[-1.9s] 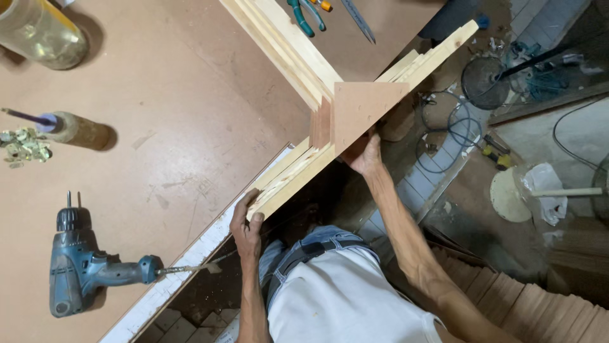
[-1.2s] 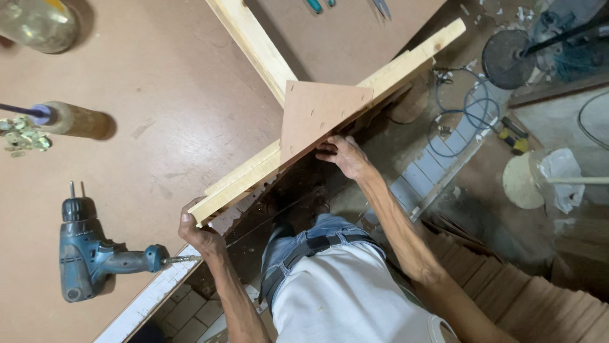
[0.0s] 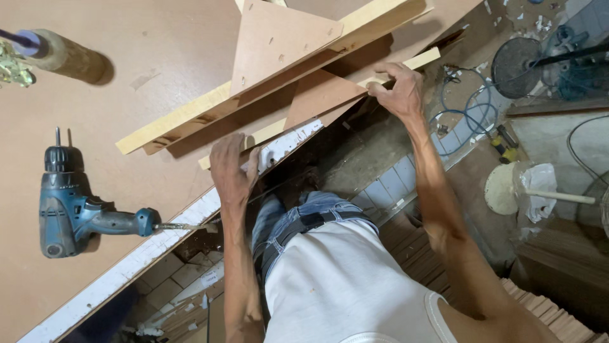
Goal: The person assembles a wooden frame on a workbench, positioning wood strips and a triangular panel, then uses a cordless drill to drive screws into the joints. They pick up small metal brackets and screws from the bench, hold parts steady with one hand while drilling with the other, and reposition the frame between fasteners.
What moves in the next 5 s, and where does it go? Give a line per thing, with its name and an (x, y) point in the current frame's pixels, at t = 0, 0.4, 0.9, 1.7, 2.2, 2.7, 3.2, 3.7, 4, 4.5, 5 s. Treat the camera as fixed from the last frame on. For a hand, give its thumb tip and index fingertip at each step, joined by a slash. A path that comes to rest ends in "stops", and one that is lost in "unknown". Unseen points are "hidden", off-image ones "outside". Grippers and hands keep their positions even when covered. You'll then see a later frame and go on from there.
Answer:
single wooden T-frame with triangular panel: (319, 95) (317, 98) (304, 101) (306, 76) (312, 77) stops
left hand: (254, 151)/(240, 139) (260, 141)/(247, 132) (243, 146)/(232, 137) (252, 125)/(237, 115) (261, 166)/(252, 152) (182, 216)/(173, 216) (189, 198)/(186, 193) (287, 130)/(287, 122) (353, 131)/(352, 127) (344, 107)/(347, 96) (343, 100)/(346, 90)
right hand: (371, 85)/(377, 68) (392, 119)/(401, 101) (375, 99)/(389, 72) (370, 95)/(379, 62) (339, 160)/(339, 147) (269, 179)/(261, 171) (298, 187)/(291, 175) (436, 59)/(434, 41) outside outside outside

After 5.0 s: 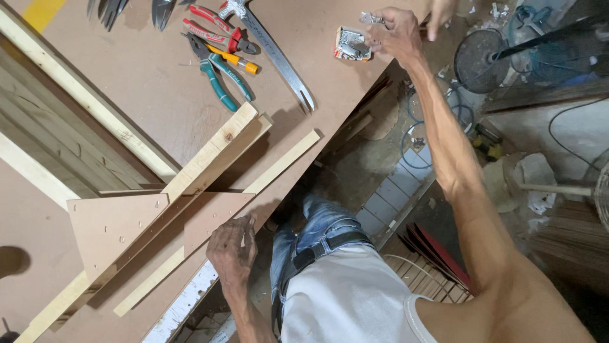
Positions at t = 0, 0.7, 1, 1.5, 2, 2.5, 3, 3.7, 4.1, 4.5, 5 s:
small metal hinge bracket: (371, 18) (339, 97) (298, 172) (285, 197) (284, 204) (288, 214) (288, 214) (288, 210) (289, 201) (289, 185) (272, 203)
left hand: (248, 223)/(247, 216) (259, 212)/(255, 204) (296, 180)/(288, 162) (287, 202)/(278, 183) (289, 210)/(278, 191) (292, 221)/(284, 200) (291, 221)/(283, 200) (290, 216)/(283, 195) (286, 207)/(283, 189) (284, 190)/(281, 178) (266, 207)/(268, 198)
right hand: (368, 26)/(365, 15) (351, 94)/(350, 83) (317, 168)/(310, 163) (296, 203)/(284, 192) (296, 215)/(288, 201) (295, 212)/(291, 205) (294, 212)/(291, 206) (295, 208)/(291, 202) (297, 198)/(292, 192) (296, 191)/(290, 171) (327, 230)/(325, 172)

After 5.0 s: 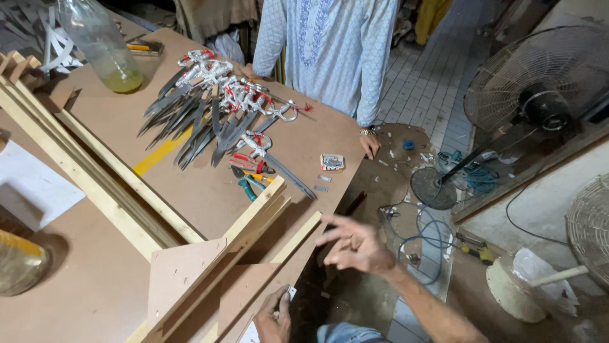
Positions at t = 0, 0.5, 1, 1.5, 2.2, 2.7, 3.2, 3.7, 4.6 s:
small metal hinge bracket: (290, 293) (294, 295) (305, 254) (312, 271) (313, 261) (319, 232) (318, 230) (314, 228) hidden
left hand: (286, 297)/(286, 289) (290, 278)/(290, 273) (298, 258)/(298, 251) (307, 274)/(305, 271) (308, 267)/(306, 261) (315, 238)/(312, 233) (310, 235)/(303, 226) (309, 232)/(305, 218) (312, 230)/(317, 219)
right hand: (341, 262)/(330, 219) (324, 308)/(313, 287) (338, 258)/(331, 242) (325, 229)/(321, 216) (317, 231)/(312, 216) (339, 232)/(333, 222) (328, 232)/(322, 222) (342, 205)/(348, 167) (410, 117)/(450, 44)

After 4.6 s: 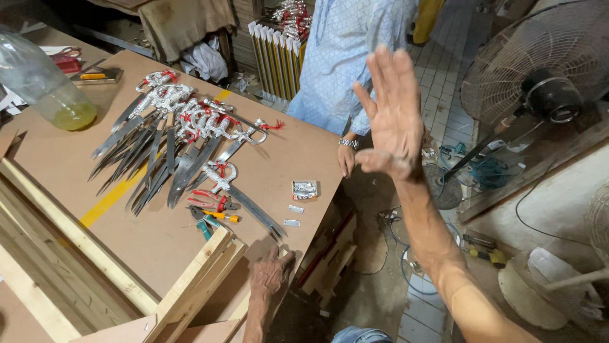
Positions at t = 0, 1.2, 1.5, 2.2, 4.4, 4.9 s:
left hand: (285, 270)/(290, 256) (285, 270)/(288, 253) (290, 272)/(289, 259) outside unknown
right hand: (360, 159)/(401, 62) (364, 134)/(388, 46) (342, 185)/(336, 130) outside outside outside

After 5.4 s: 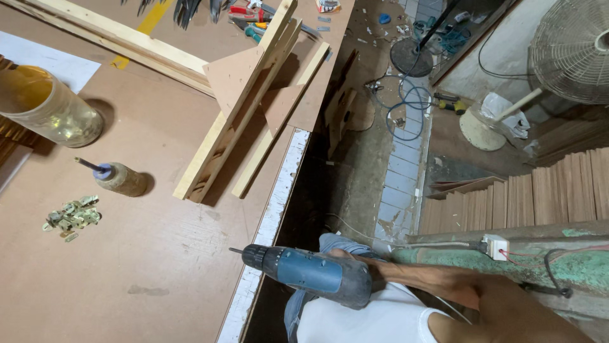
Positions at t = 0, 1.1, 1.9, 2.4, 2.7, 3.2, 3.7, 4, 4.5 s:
blue electric drill: (312, 272) (397, 67) (411, 87) (424, 89) (428, 81) (434, 72) (438, 72) (441, 81) (440, 71)
small silver screw: hidden hidden hidden (343, 85) (350, 79) (356, 75) (365, 67) (354, 87) (366, 76)
right hand: (334, 295)/(320, 275) (384, 108)/(373, 98) (402, 138)/(386, 125) (421, 102)/(407, 113) (429, 91)/(409, 114) (431, 100)/(412, 113) (444, 95)/(421, 105) (433, 109)/(419, 116) (433, 102)/(419, 106)

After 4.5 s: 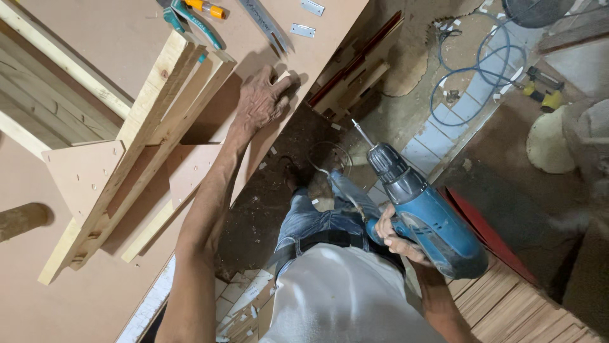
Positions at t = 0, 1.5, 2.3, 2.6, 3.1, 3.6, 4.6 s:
blue electric drill: (428, 214) (368, 192) (340, 165) (336, 166) (337, 165) (339, 164) (346, 169)
small silver screw: (355, 123) (317, 114) (285, 95) (280, 95) (279, 95) (281, 95) (284, 109)
left hand: (288, 96)/(293, 81) (280, 97)/(287, 74) (275, 103)/(286, 79) (273, 103)/(286, 79) (273, 104)/(287, 80) (276, 100)/(283, 74) (281, 104)/(282, 74)
right hand: (417, 216)/(396, 212) (357, 187)/(342, 188) (346, 164)/(318, 171) (347, 164)/(310, 169) (350, 163)/(314, 165) (336, 161)/(320, 164) (334, 166)/(327, 171)

